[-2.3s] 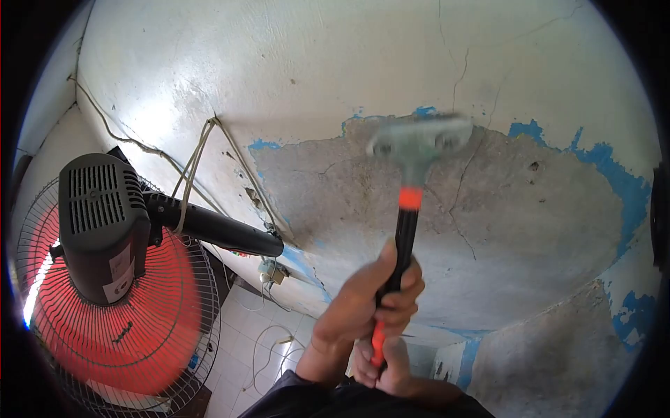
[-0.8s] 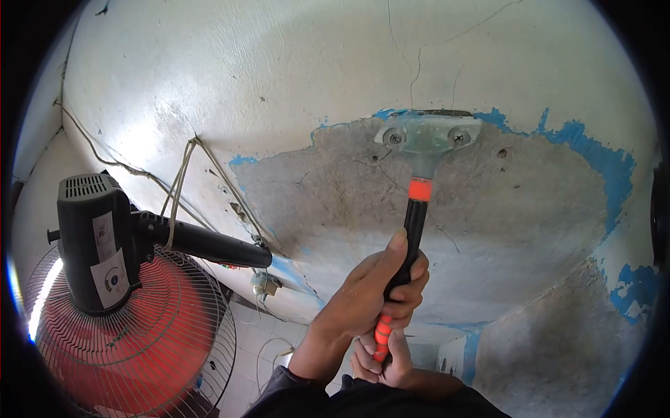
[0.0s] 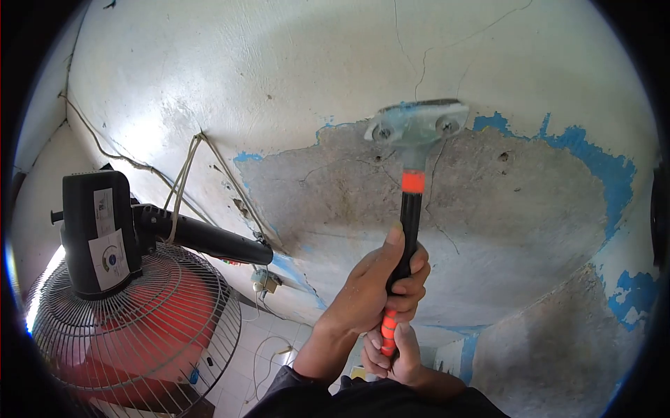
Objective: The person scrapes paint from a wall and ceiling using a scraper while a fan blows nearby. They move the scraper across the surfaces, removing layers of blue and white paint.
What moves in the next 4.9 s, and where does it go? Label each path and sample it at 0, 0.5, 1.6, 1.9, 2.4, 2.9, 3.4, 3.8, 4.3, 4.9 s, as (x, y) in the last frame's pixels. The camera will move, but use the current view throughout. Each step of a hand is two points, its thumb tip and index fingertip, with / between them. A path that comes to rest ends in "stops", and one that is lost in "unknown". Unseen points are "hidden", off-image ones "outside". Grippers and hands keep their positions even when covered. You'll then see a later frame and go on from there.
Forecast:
paint scraper with black and orange handle: (412, 183) (400, 208) (426, 217) (414, 233) (357, 217) (346, 204) (343, 205) (341, 206) (339, 198) (337, 184)
left hand: (387, 224)/(412, 269) (379, 244)/(401, 286) (410, 240)/(414, 284) (418, 256)/(414, 287) (343, 240)/(363, 235) (324, 224)/(352, 225) (319, 226)/(349, 227) (322, 224)/(351, 225) (322, 220)/(351, 223) (322, 206)/(350, 208)
right hand: (408, 323)/(374, 346) (398, 334)/(368, 356) (382, 338)/(387, 349) (381, 333)/(390, 347) (329, 318)/(332, 329) (313, 306)/(315, 321) (308, 318)/(311, 333) (311, 312)/(314, 329) (312, 312)/(318, 330) (309, 299)/(314, 319)

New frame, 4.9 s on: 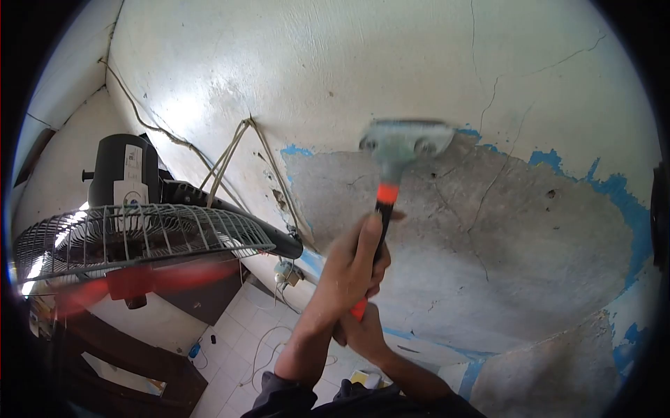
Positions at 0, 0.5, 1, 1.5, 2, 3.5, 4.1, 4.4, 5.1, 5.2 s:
paint scraper with black and orange handle: (387, 194) (386, 201) (382, 212) (383, 202) (382, 205) (388, 193) (395, 205) (392, 207) (384, 203) (390, 218)
left hand: (373, 216)/(397, 221) (371, 222)/(394, 228) (372, 232)/(391, 234) (368, 224)/(391, 232) (364, 223)/(391, 235) (375, 215)/(398, 229) (384, 225)/(401, 254) (379, 226)/(396, 257) (372, 222)/(386, 253) (380, 230)/(392, 261)
right hand: (337, 303)/(338, 324) (330, 307)/(329, 323) (327, 307)/(326, 324) (325, 309)/(324, 325) (324, 309)/(323, 325) (337, 303)/(338, 323) (333, 315)/(333, 333) (325, 312)/(326, 327) (321, 309)/(319, 325) (327, 313)/(325, 328)

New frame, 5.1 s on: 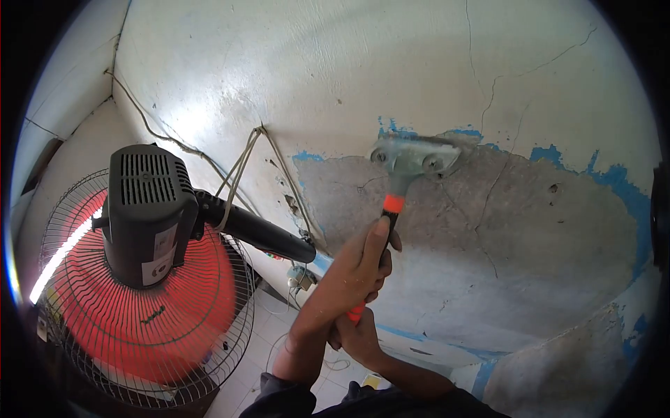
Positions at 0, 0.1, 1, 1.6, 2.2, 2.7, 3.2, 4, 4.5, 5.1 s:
paint scraper with black and orange handle: (394, 204) (400, 219) (408, 214) (410, 216) (417, 210) (427, 210) (429, 213) (398, 173) (394, 218) (397, 201)
left hand: (383, 221)/(397, 252) (391, 229)/(402, 259) (401, 227)/(407, 267) (403, 231)/(404, 271) (407, 232)/(403, 274) (417, 232)/(411, 274) (419, 233)/(414, 274) (388, 199)/(406, 237) (376, 233)/(390, 269) (377, 219)/(390, 260)
right hand: (335, 309)/(333, 324) (341, 313)/(339, 328) (346, 326)/(348, 338) (340, 329)/(341, 343) (341, 327)/(341, 342) (347, 326)/(347, 339) (352, 324)/(351, 340) (358, 305)/(365, 320) (352, 323)/(355, 335) (350, 315)/(352, 330)

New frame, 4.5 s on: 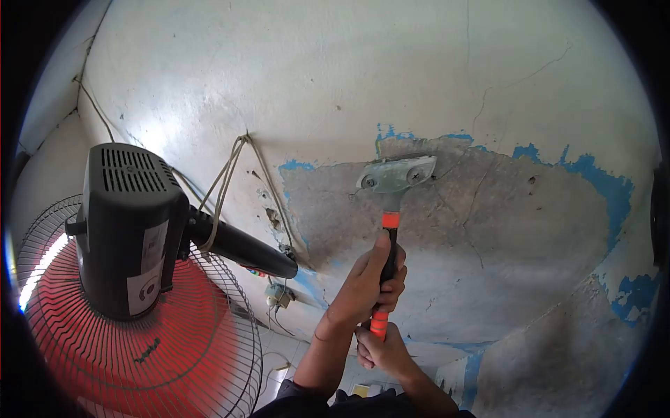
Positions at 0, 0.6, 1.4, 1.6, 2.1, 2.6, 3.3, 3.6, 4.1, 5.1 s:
paint scraper with black and orange handle: (390, 220) (394, 204) (394, 203) (393, 212) (393, 205) (387, 187) (413, 217) (424, 220) (441, 198) (405, 203)
left hand: (380, 236)/(396, 269) (384, 221)/(396, 261) (384, 220)/(397, 261) (383, 221)/(396, 262) (386, 214)/(400, 255) (383, 200)/(402, 240) (412, 228)/(424, 265) (424, 232)/(433, 268) (439, 216)/(444, 259) (399, 213)/(406, 256)
right hand: (357, 330)/(361, 342) (355, 322)/(359, 337) (358, 320)/(361, 332) (356, 323)/(362, 337) (362, 320)/(365, 331) (365, 310)/(374, 324) (382, 326)/(389, 338) (382, 334)/(388, 345) (386, 330)/(394, 343) (347, 325)/(354, 337)

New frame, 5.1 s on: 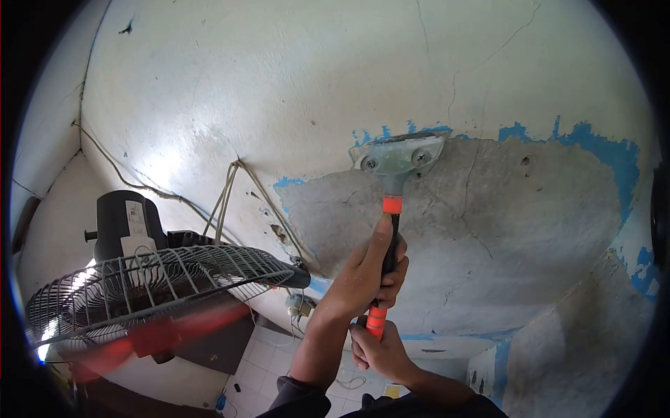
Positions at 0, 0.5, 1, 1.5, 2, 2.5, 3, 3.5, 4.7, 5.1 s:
paint scraper with black and orange handle: (392, 205) (392, 210) (417, 251) (478, 237) (454, 223) (451, 222) (449, 215) (441, 214) stops
left hand: (382, 218)/(396, 259) (386, 221)/(398, 260) (416, 263)/(432, 289) (468, 251)/(486, 278) (445, 240)/(472, 266) (443, 234)/(470, 263) (439, 236)/(467, 264) (431, 234)/(454, 265) (428, 232)/(455, 265) unknown
right hand: (351, 329)/(359, 340) (353, 326)/(361, 338) (395, 344)/(404, 351) (480, 334)/(454, 357) (486, 316)/(464, 352) (473, 320)/(458, 356) (474, 317)/(451, 352) (457, 327)/(437, 362) stops

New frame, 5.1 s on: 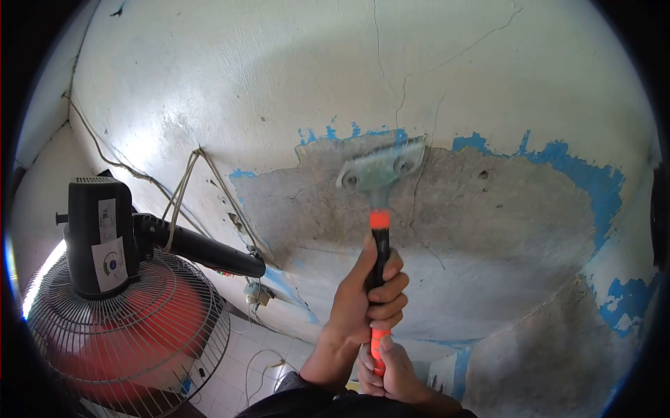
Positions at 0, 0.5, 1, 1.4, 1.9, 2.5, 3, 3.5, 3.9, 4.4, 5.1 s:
paint scraper with black and orange handle: (380, 219) (384, 217) (389, 222) (384, 216) (384, 216) (381, 219) (381, 226) (393, 226) (392, 217) (407, 215) (403, 219)
right hand: (385, 335)/(369, 369) (395, 337)/(373, 370) (395, 336)/(377, 371) (395, 332)/(378, 367) (407, 337)/(391, 372) (412, 332)/(400, 370) (411, 332)/(399, 369) (408, 334)/(389, 366) (405, 333)/(388, 365) (423, 328)/(407, 364) (423, 319)/(407, 352)

